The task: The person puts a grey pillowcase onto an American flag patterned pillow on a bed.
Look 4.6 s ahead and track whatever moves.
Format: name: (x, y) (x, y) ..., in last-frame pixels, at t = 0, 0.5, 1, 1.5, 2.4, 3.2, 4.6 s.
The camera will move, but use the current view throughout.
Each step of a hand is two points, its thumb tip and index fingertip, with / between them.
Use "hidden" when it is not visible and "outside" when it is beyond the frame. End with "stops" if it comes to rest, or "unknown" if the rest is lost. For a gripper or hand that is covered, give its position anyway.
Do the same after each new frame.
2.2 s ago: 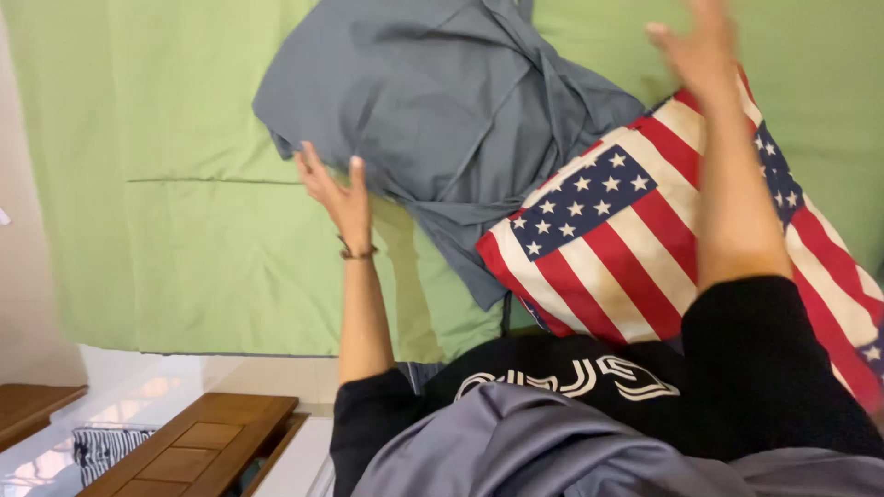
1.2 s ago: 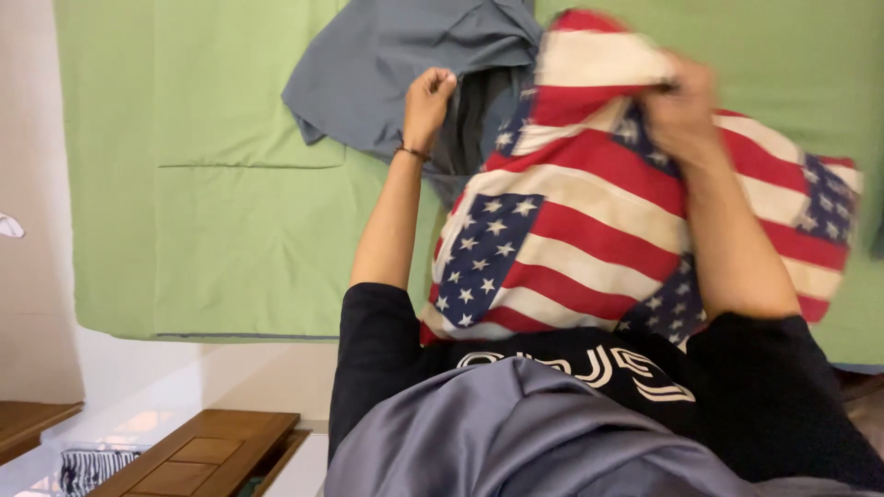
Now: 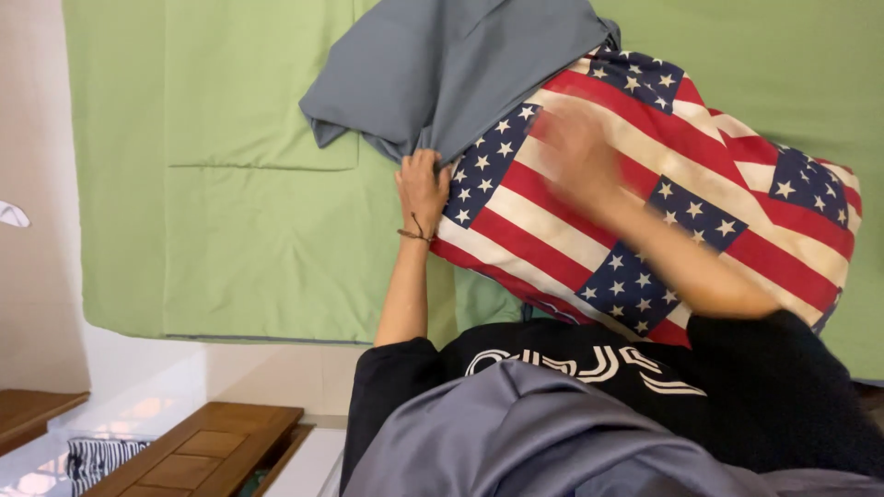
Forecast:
grey pillowcase: (449, 66) (411, 78) (392, 88) (429, 102) (454, 118) (431, 133) (430, 168)
American flag patterned pillow: (649, 207) (650, 195) (630, 180) (650, 190) (646, 215) (634, 209) (618, 232)
left hand: (445, 167)/(438, 157) (400, 152)/(393, 147) (430, 161)/(433, 157) (493, 195)/(486, 187) (511, 232)/(488, 222) (492, 211)/(467, 199) (528, 169)/(515, 133)
right hand: (544, 147)/(548, 119) (549, 183)/(525, 168) (533, 141)/(512, 124) (481, 159)/(477, 137) (673, 185)/(692, 166) (614, 197)/(625, 169) (553, 242)/(541, 205)

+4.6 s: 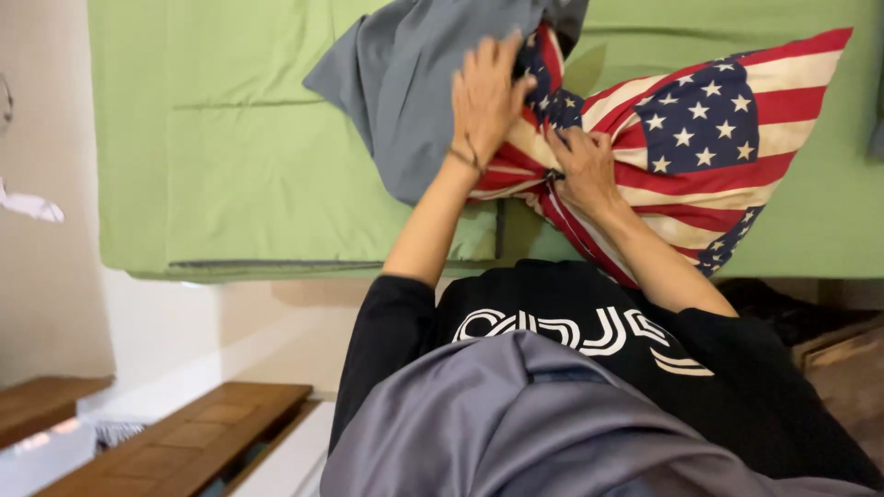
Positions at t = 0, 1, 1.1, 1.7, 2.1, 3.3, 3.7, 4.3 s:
grey pillowcase: (421, 83) (420, 60) (410, 67) (428, 66) (436, 83) outside outside outside
American flag patterned pillow: (635, 159) (644, 153) (640, 156) (656, 150) (663, 147) (626, 131) (624, 93) (643, 88)
left hand: (533, 82)/(518, 36) (537, 60)/(531, 34) (523, 52)/(511, 39) (562, 84)/(565, 69) (585, 107)/(592, 102) (535, 82)/(535, 44) unknown
right hand: (562, 174)/(549, 131) (536, 185)/(546, 118) (529, 189)/(549, 106) (547, 173)/(510, 135) (532, 174)/(522, 152) (625, 16)/outside outside outside

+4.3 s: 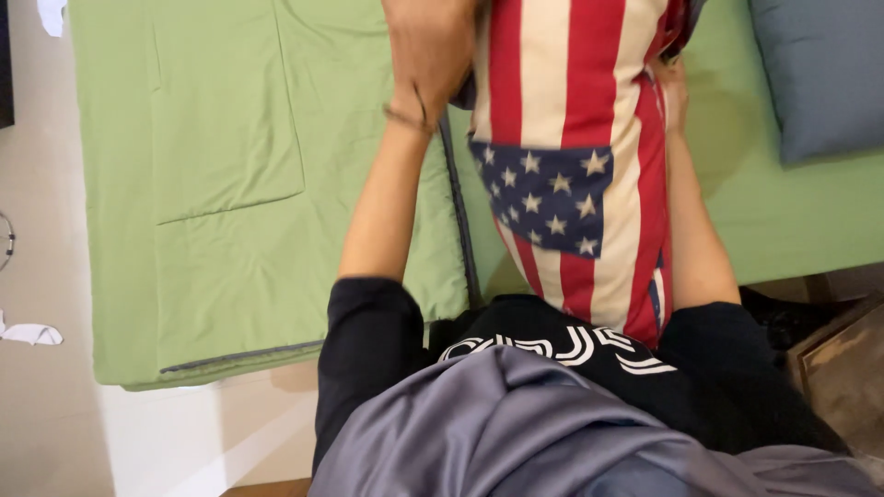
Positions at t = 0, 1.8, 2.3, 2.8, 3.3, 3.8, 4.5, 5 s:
grey pillowcase: (467, 83) (573, 67) (602, 80) (522, 115) (423, 113) (453, 126) (458, 133) (459, 147)
American flag patterned pillow: (577, 152) (598, 195) (611, 211) (699, 199) (664, 186) (624, 169) (621, 165) (615, 253)
right hand: (651, 55)/(648, 48) (664, 77)/(684, 63) (679, 104)/(706, 81) (620, 101)/(645, 83) (504, 185)/(512, 175) (524, 195)/(521, 188) (725, 123)/(754, 127) (691, 252)/(689, 226)

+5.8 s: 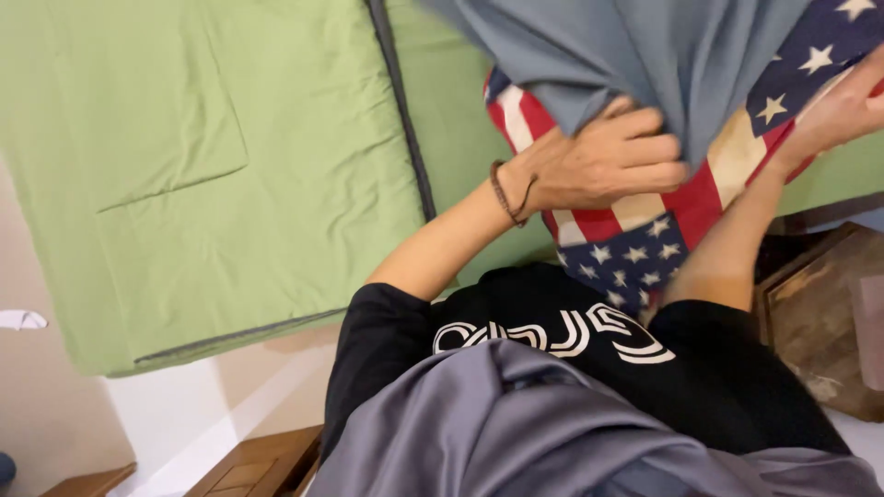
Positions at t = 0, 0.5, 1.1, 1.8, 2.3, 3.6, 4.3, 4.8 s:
grey pillowcase: (642, 48) (533, 34) (585, 3) (626, 18) (557, 28) (586, 5) (598, 8) (600, 7)
American flag patterned pillow: (656, 193) (596, 139) (601, 171) (600, 192) (584, 196) (567, 189) (576, 193) (579, 189)
left hand: (648, 176)/(666, 175) (508, 129)/(499, 109) (537, 166)/(540, 151) (514, 91)/(521, 85) (501, 140)/(513, 116) (486, 12)/(482, 18) (486, 22)/(489, 35) (523, 57)/(509, 55)
right hand: outside (660, 119)/(685, 116) (685, 55)/(669, 39) (666, 123)/(653, 127) (453, 68)/(438, 35) outside (528, 56)/(529, 52) (511, 23)/outside

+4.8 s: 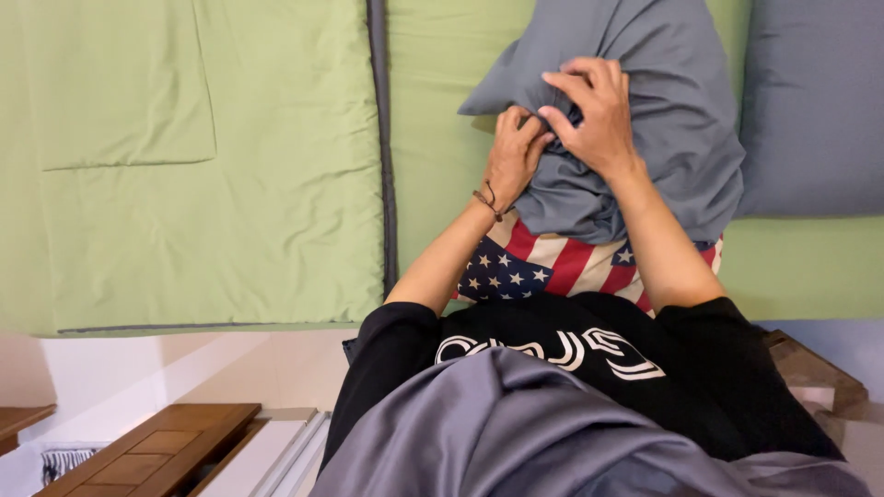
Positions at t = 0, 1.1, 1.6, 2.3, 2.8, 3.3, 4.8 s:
grey pillowcase: (628, 113) (621, 117) (626, 116) (625, 117) (625, 117) (631, 119) (601, 127)
left hand: (549, 134)/(537, 128) (515, 102)/(509, 106) (538, 139)/(534, 137) (525, 100)/(517, 108) (528, 110)/(516, 111) (536, 129)/(533, 123) (483, 56)/(482, 57)
right hand: (551, 105)/(559, 86) (555, 99)/(557, 91) (536, 90)/(540, 89) (556, 99)/(542, 87) (560, 106)/(543, 87) (561, 93)/(544, 72) (594, 131)/(606, 112)

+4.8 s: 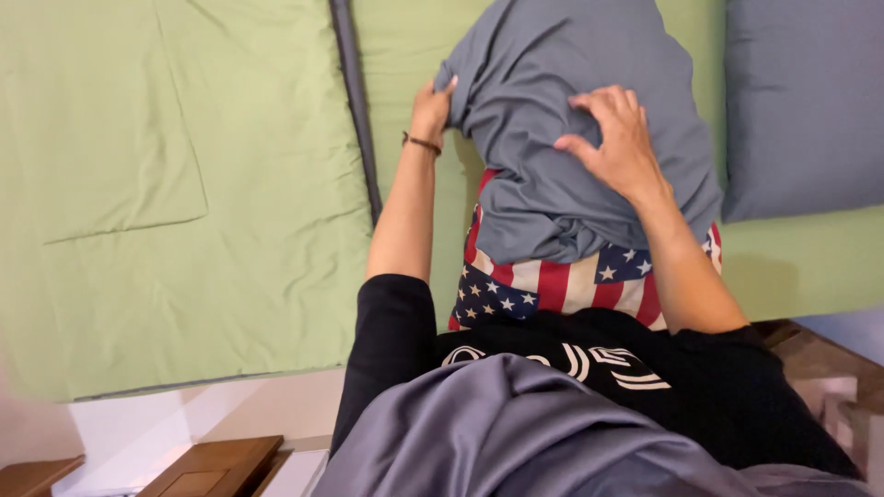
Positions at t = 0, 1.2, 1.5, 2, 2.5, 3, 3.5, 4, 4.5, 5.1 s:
grey pillowcase: (580, 127) (533, 105) (545, 100) (577, 96) (582, 105) (547, 114) (379, 168) (337, 187) (353, 166) (390, 160)
American flag patterned pillow: (580, 279) (609, 271) (592, 274) (588, 278) (595, 289) (609, 297) (541, 246) (486, 254) (485, 254) (501, 236)
left hand: (456, 75)/(455, 76) (577, 90)/(565, 89) (590, 138)/(586, 142) (648, 222)/(643, 219) (592, 164)/(594, 123) (569, 198)/(588, 190) (383, 175)/(337, 158) (283, 195)/(279, 198) (362, 184)/(346, 159) (344, 81)/(320, 43)
right hand: (564, 134)/(573, 114) (499, 241)/(487, 228) (685, 81)/(687, 55) (667, 123)/(658, 108) (628, 170)/(633, 168) (605, 220)/(601, 193) (415, 195)/(379, 160) (329, 174)/(293, 159) (369, 133)/(366, 133) (434, 130)/(414, 115)

